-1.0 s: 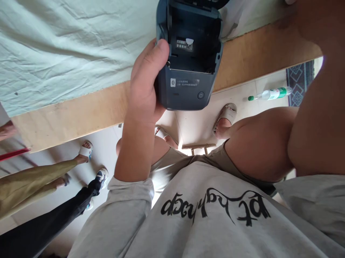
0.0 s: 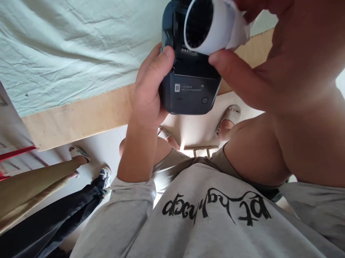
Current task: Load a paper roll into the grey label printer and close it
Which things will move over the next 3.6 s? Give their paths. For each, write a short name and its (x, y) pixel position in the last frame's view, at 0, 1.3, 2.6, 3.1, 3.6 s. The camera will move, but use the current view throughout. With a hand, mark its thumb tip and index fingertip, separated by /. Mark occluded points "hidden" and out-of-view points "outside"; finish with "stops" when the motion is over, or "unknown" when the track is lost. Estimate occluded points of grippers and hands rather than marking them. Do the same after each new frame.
grey label printer: (190, 72) (195, 62) (193, 60) (190, 59) (193, 62)
white paper roll with wide core: (213, 26) hidden hidden hidden (196, 58)
left hand: (167, 41)/(184, 57) (183, 85)/(167, 15) (157, 37)/(185, 45) (148, 36)/(178, 47) (154, 30)/(185, 46)

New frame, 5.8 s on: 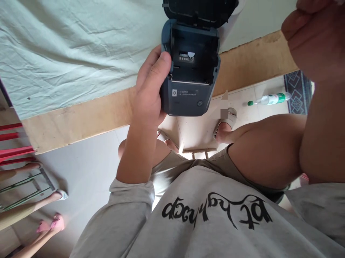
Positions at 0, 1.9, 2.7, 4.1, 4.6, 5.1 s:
grey label printer: (190, 70) hidden (178, 68) (177, 71) (175, 70) (181, 71)
white paper roll with narrow core: (229, 23) (226, 41) (222, 54) hidden (171, 67) (182, 72)

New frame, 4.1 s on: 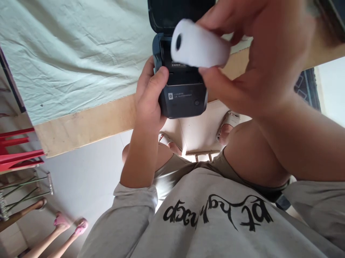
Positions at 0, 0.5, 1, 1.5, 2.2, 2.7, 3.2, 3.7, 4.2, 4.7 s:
grey label printer: (181, 77) (179, 76) (185, 78) (186, 76) (188, 72) (183, 72) (185, 72) (183, 73) (185, 73) (189, 78)
white paper roll with narrow core: hidden (180, 75) (188, 80) hidden hidden hidden hidden hidden (187, 76) (190, 75)
left hand: (162, 61)/(175, 59) (160, 73)/(159, 43) (188, 101)/(168, 40) (174, 75)/(174, 52) (126, 56)/(161, 30) (148, 55)/(171, 64) (149, 53)/(176, 56) (160, 69)/(168, 69) (153, 61)/(174, 64) (169, 64)/(185, 66)

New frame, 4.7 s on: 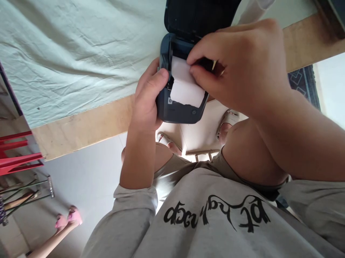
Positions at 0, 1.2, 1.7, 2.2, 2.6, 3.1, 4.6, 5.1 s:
grey label printer: (184, 79) (175, 75) (175, 76) (176, 76) (176, 76) (176, 77) (180, 78) (181, 76)
white paper roll with narrow core: (186, 75) (222, 44) (220, 50) stops
white paper roll with wide core: (255, 11) (255, 11) (266, 5) (274, 2) (261, 8) (196, 59) (182, 79) hidden
left hand: (163, 65)/(181, 66) (152, 61)/(168, 66) (154, 61)/(170, 64) (154, 61)/(169, 63) (152, 60)/(169, 62) (155, 62)/(169, 63) (181, 99)/(162, 37) (167, 67)/(174, 59)
right hand: (201, 70)/(194, 60) (211, 70)/(214, 33) unknown

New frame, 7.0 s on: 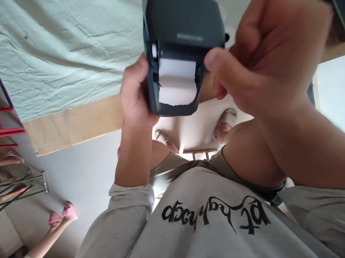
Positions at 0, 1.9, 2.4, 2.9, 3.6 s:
white paper roll with narrow core: (229, 37) (229, 37) (232, 44) (237, 43) hidden
white paper roll with wide core: (177, 73) outside outside outside hidden
left hand: (143, 53)/(167, 60) (146, 47)/(169, 54) (150, 49)/(172, 50) (147, 52)/(170, 53) (147, 52)/(168, 54)
right hand: (215, 55)/(247, 68) (297, 5)/outside (230, 67)/(220, 25) (231, 67)/(225, 27) (247, 47)/outside

